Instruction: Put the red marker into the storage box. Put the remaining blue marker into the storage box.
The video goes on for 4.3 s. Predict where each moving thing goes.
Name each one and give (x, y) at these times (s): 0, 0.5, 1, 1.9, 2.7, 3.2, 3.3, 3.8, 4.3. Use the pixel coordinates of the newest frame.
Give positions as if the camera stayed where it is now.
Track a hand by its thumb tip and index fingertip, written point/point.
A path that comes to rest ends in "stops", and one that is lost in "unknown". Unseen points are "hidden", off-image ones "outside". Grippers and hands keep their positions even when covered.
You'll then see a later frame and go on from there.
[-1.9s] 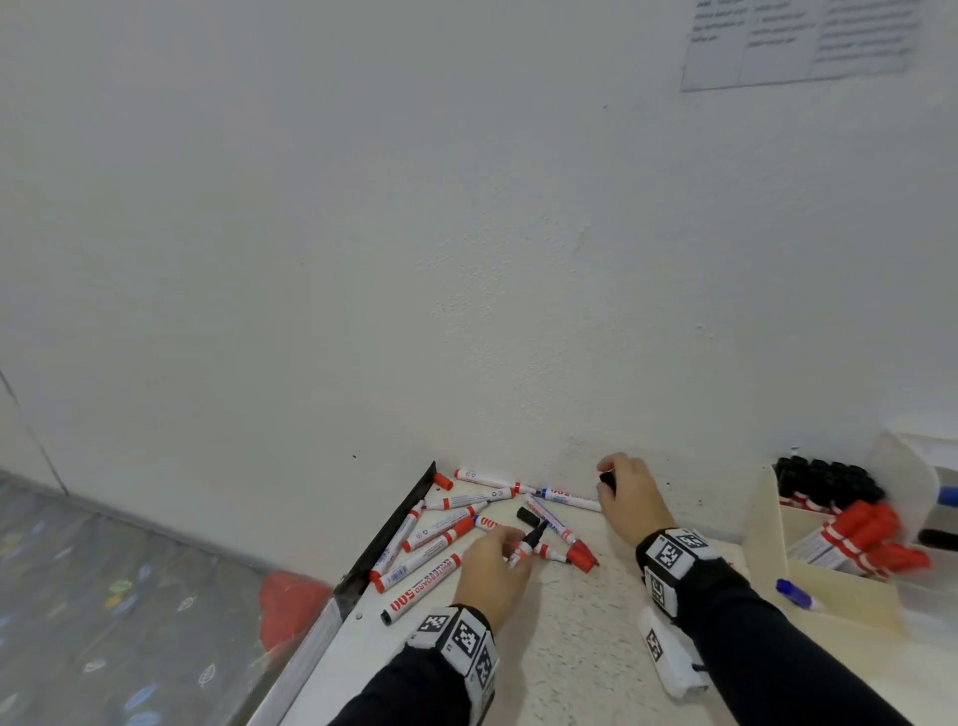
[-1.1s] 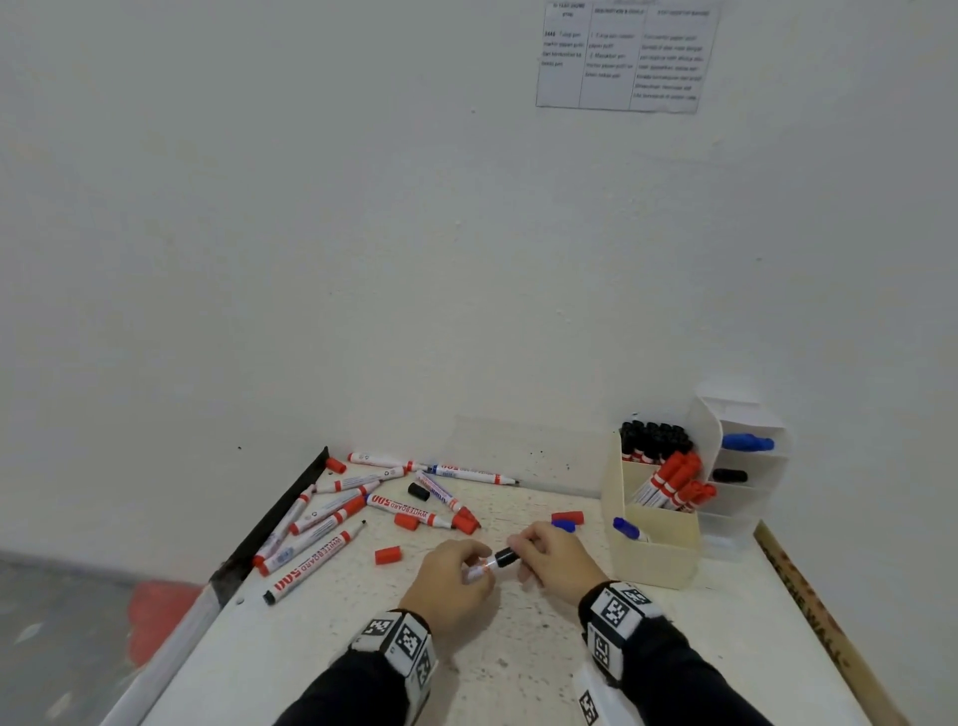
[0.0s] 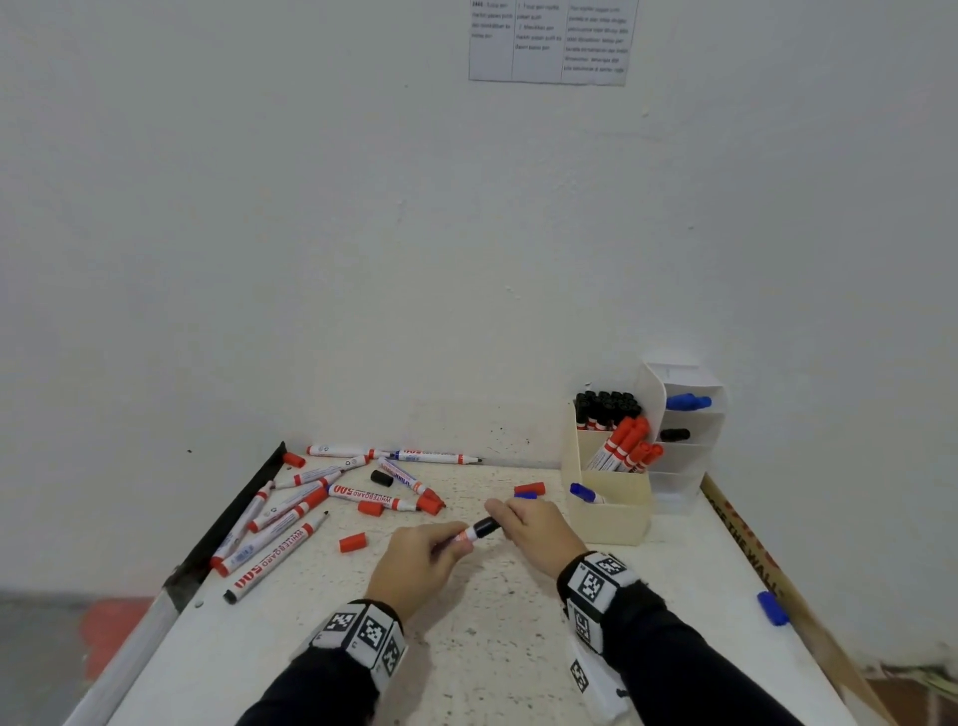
black whiteboard marker: (465, 537) (462, 533) (455, 540) (534, 452) (717, 431) (678, 435) stops
black marker cap: (485, 525) (481, 520) (480, 533) (557, 432) (732, 429) (685, 435) stops
blue whiteboard marker: (373, 498) (373, 498) (373, 498) (381, 497) (473, 496) (501, 564) (506, 571) (535, 555) (536, 570)
blue marker cap: (772, 608) (772, 608) (772, 608) (772, 608) hidden hidden hidden (686, 559) (594, 557)
left hand: (474, 538)/(483, 534) (470, 532)/(477, 542) (463, 545)/(465, 527) (405, 496)/(404, 493) (480, 452)/(472, 453) (515, 516)/(507, 516) (520, 524)/(512, 525) (546, 546)/(551, 538) (538, 571)/(553, 552)
right hand: (486, 502)/(503, 533) (486, 498)/(491, 517) (488, 497)/(495, 543) (561, 418)/(556, 414) (724, 424)/(725, 419) (749, 527)/(753, 522) (757, 549)/(756, 540) (670, 568)/(667, 543) (591, 559)/(569, 548)

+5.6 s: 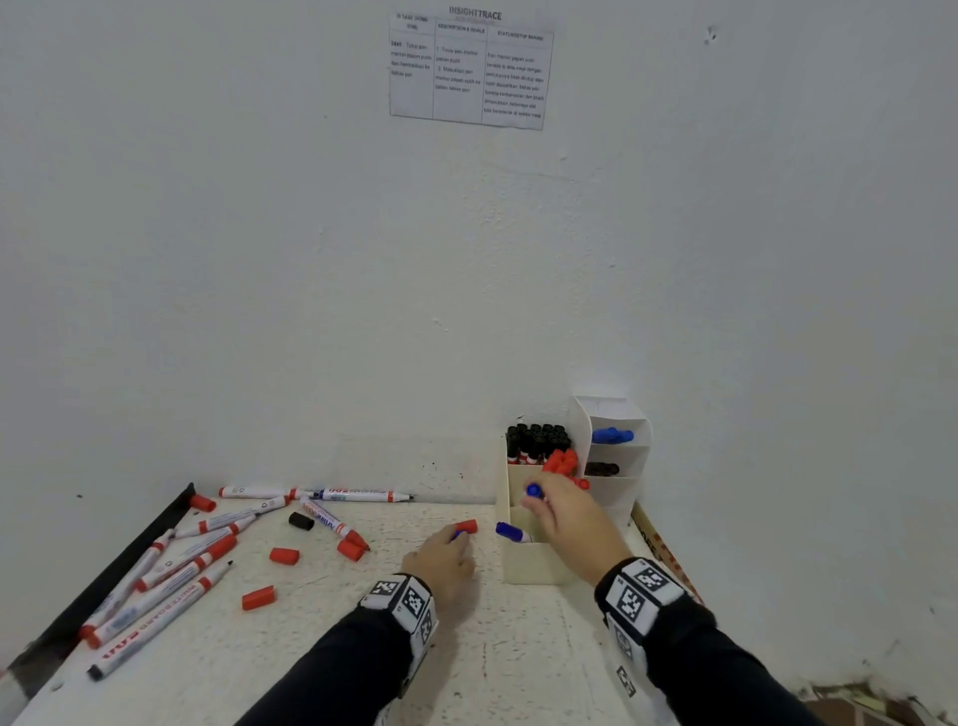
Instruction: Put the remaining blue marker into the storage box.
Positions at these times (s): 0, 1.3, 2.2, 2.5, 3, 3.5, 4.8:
blue whiteboard marker: (539, 500) (535, 515) (521, 529) stops
blue marker cap: (534, 491) (534, 508) (518, 522) stops
blue whiteboard marker: (362, 495) (362, 495) (362, 495) (362, 495) (352, 492) (348, 506) (394, 556)
blue marker cap: (454, 536) (471, 588) (323, 568) (284, 563) (288, 559) (291, 561) (288, 543)
red marker cap: (467, 525) hidden (417, 559) (436, 534) (463, 498) stops
left hand: (471, 551)/(470, 523) (476, 587)/(480, 582) (327, 565)/(328, 550) (289, 561)/(294, 542) (291, 554)/(293, 535) (292, 557)/(296, 535) (295, 545)/(290, 532)
right hand: (523, 492)/(521, 492) (518, 515)/(500, 492) (408, 557)/(393, 542) (420, 538)/(401, 551) (389, 523)/(392, 482) (395, 521)/(386, 518) (330, 552)/(335, 543)

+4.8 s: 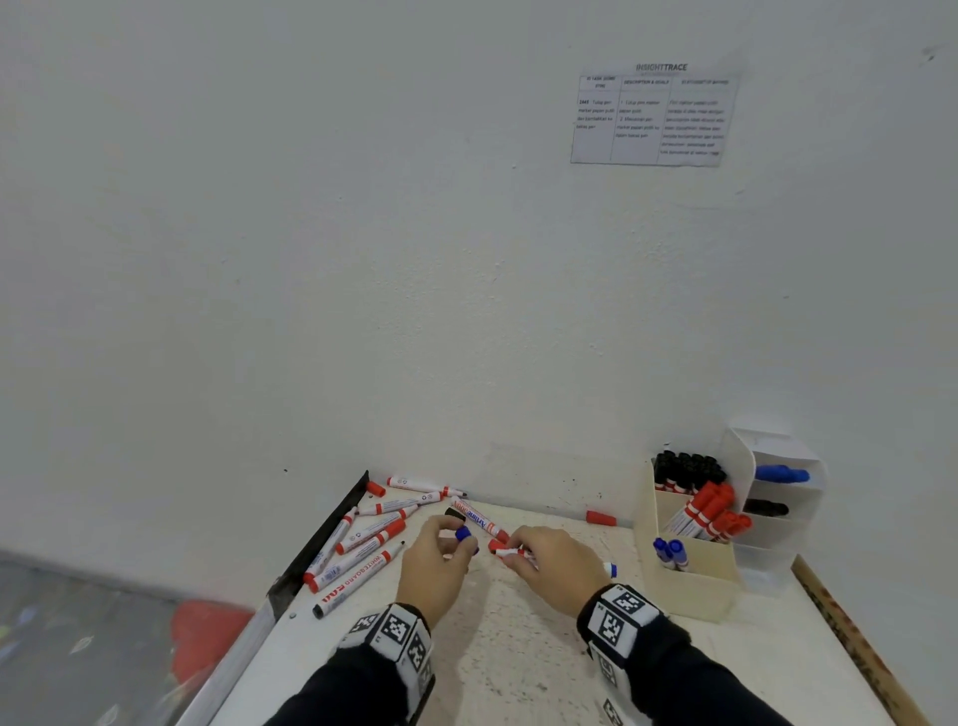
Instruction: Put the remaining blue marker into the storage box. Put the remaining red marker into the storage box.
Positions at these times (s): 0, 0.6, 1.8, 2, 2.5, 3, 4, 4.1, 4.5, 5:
blue whiteboard marker: (557, 560) (536, 572) (696, 522) (737, 511) (690, 557) stops
blue marker cap: (463, 533) (502, 562) (694, 497) (745, 494) (691, 551) stops
red whiteboard marker: (479, 519) (479, 519) (479, 519) (484, 519) (503, 526) (491, 466) (462, 514) (466, 519) (495, 551) (537, 578)
red marker cap: (600, 518) (600, 518) (600, 518) (600, 518) (600, 518) (600, 518) (581, 537) (575, 530) (533, 519) (554, 565)
left hand: (470, 535)/(465, 523) (505, 555)/(501, 552) (508, 535)/(515, 523) (508, 541)/(507, 518) (504, 540)/(510, 531) (490, 461)/(494, 453) (474, 494)/(474, 518) (489, 506)/(474, 518) (490, 519)/(493, 549) (538, 589)/(543, 573)
right hand: (501, 546)/(501, 540) (520, 575)/(513, 553) (682, 513)/(675, 499) (726, 502)/(723, 491) (685, 573)/(671, 522) (554, 510)/(552, 495) (588, 533)/(584, 531) (583, 527)/(578, 522) (539, 527)/(530, 514) (556, 541)/(558, 555)

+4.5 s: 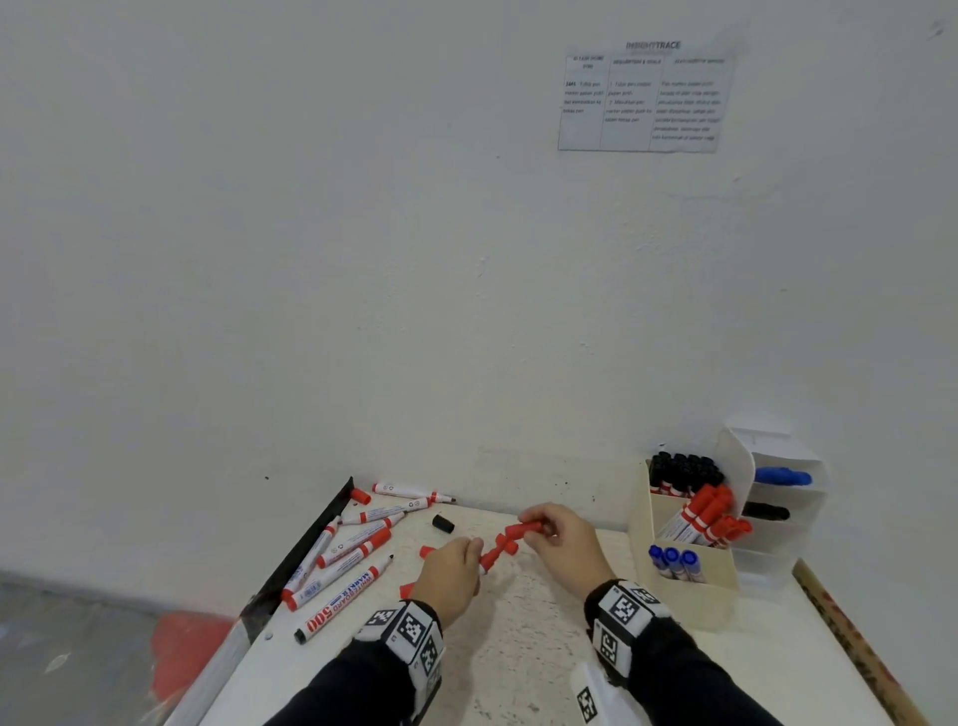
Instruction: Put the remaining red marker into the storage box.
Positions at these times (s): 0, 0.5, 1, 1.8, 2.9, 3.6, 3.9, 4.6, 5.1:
red whiteboard marker: (482, 564) (529, 597) (534, 619) (774, 531) (744, 548) (733, 543) stops
red marker cap: (522, 528) (546, 581) (547, 609) (790, 482) (751, 547) stops
black whiteboard marker: (343, 599) (343, 599) (343, 599) (347, 592) (417, 582) (332, 604) (341, 597) (383, 572) (484, 576)
black marker cap: (443, 524) (443, 524) (443, 524) (443, 524) (443, 524) (443, 524) (443, 524) (464, 513) (531, 544)
left hand: (477, 529)/(481, 562) (528, 604)/(534, 587) (535, 603)/(532, 569) (343, 586)/(338, 580) (411, 578)/(426, 589) (342, 592)/(341, 592) (349, 580)/(350, 581) (384, 579)/(386, 574) (472, 584)/(480, 570)
right hand: (529, 536)/(519, 524) (547, 552)/(549, 567) (545, 566)/(558, 611) (769, 479)/(764, 485) (756, 570)/(749, 541) (435, 592)/(421, 571) (432, 540)/(434, 517) (462, 512)/(469, 517) (536, 553)/(530, 538)

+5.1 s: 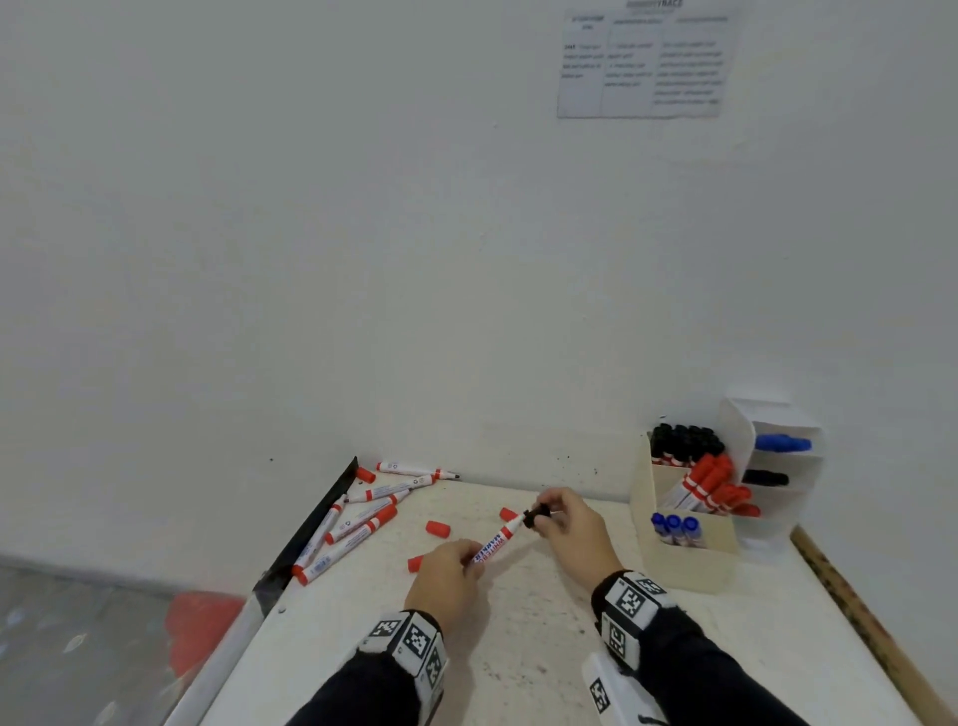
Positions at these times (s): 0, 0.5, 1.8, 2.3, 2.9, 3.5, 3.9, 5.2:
black whiteboard marker: (491, 546) (504, 558) (512, 567) (515, 563) (481, 574) (483, 572) (486, 572) (667, 432)
black marker cap: (536, 515) (553, 533) (548, 548) (538, 542) (524, 544) (527, 543) (527, 543) (680, 408)
red whiteboard marker: (340, 549) (340, 549) (340, 549) (340, 549) (349, 545) (346, 567) (376, 554) (448, 532)
red marker cap: (386, 513) (386, 513) (386, 513) (386, 513) (386, 513) (397, 533) (420, 522) (419, 516)
left hand: (479, 555)/(486, 541) (483, 561)/(495, 548) (514, 571)/(513, 571) (510, 560)/(521, 583) (338, 557)/(336, 538) (374, 543)/(378, 532) (402, 541)/(400, 526) (457, 524)/(450, 518)
right hand: (541, 524)/(535, 509) (564, 545)/(552, 530) (545, 517)/(557, 559) (534, 516)/(543, 551) (525, 518)/(523, 553) (528, 519)/(531, 554) (528, 519)/(530, 551) (669, 407)/(669, 393)

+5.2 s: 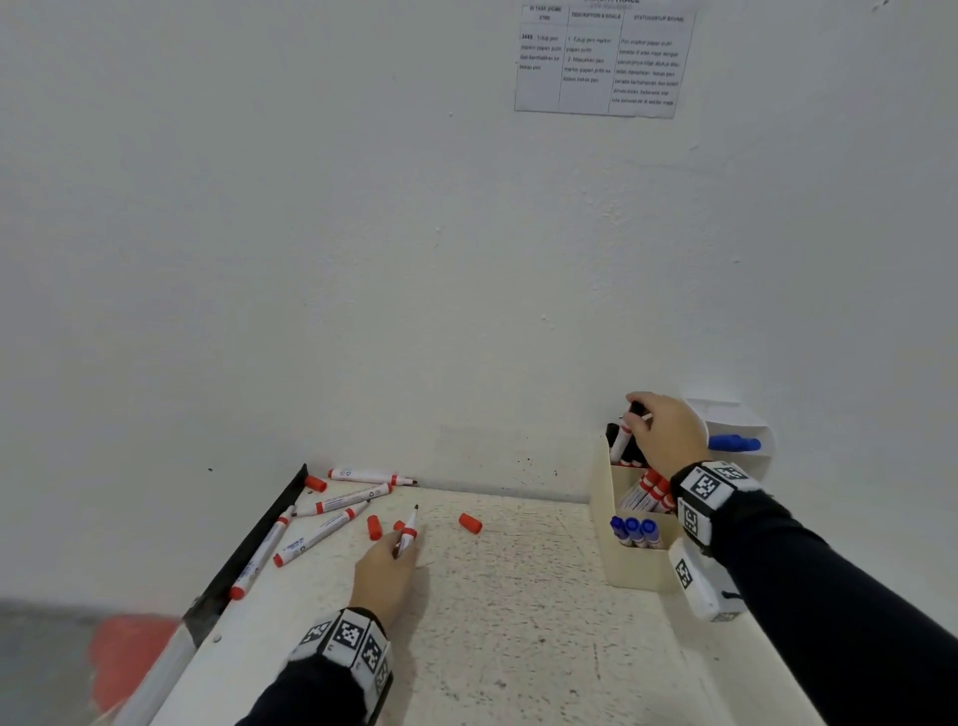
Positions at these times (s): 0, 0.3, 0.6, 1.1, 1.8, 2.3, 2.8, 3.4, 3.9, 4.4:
black marker cap: (638, 409) (617, 438) (611, 434) hidden hidden hidden hidden hidden hidden hidden
red whiteboard marker: (403, 545) (398, 547) (393, 540) (298, 564) (418, 581) (420, 571) (409, 550) (529, 488) (671, 450) (632, 489)
red marker cap: hidden hidden hidden (371, 576) (455, 566) (440, 557) (459, 528) (550, 451) (698, 419) (641, 474)
red whiteboard marker: (320, 534) (320, 534) (320, 534) (320, 534) (320, 534) (320, 534) (325, 529) (330, 547) (414, 539) (408, 549)
left hand: (413, 535)/(406, 528) (405, 541)/(398, 521) (394, 533)/(391, 514) (305, 567)/(313, 534) (407, 584)/(419, 570) (428, 549)/(414, 595) (349, 527)/(348, 537) (327, 550)/(323, 553) (417, 554)/(410, 546) (411, 558)/(402, 547)
right hand: (628, 409)/(627, 394) (621, 445)/(615, 444) (604, 440)/(604, 434) (383, 583)/(360, 550) (453, 577)/(434, 561) (436, 525)/(450, 563) (458, 508)/(457, 542) (538, 450)/(535, 451) (697, 415)/(692, 404) (647, 470)/(641, 460)

